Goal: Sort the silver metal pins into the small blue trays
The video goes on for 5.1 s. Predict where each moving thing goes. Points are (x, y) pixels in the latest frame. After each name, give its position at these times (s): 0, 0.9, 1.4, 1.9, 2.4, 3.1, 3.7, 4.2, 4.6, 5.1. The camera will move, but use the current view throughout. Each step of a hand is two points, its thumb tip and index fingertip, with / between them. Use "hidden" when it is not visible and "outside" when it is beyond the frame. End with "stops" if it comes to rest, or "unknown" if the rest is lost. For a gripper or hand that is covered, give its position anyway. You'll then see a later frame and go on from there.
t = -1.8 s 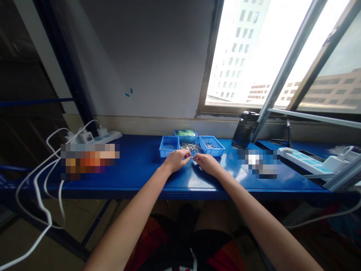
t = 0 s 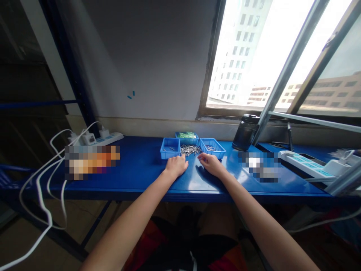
left hand: (188, 162)/(183, 160) (188, 162)/(186, 162) (191, 164)/(190, 165) (193, 160)/(192, 160) (194, 161)/(194, 160) (190, 160)/(189, 159) (191, 162)/(191, 162) (191, 162)/(190, 162) (190, 161)/(188, 161) (194, 162)/(195, 160)

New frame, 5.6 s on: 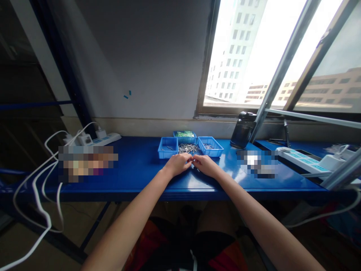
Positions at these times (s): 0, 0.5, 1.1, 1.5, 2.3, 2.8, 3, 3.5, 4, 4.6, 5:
right hand: (194, 162)/(194, 165) (194, 161)/(193, 162) (194, 162)/(195, 165) (194, 162)/(193, 164) (191, 162)/(191, 161) (192, 160)/(192, 160) (193, 159)/(191, 157) (193, 160)/(192, 160) (193, 162)/(192, 162) stops

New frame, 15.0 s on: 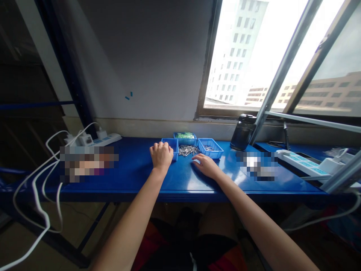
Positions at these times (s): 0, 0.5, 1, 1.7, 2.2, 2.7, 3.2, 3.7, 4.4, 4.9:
left hand: (170, 147)/(169, 148) (171, 147)/(170, 148) (187, 164)/(187, 163) stops

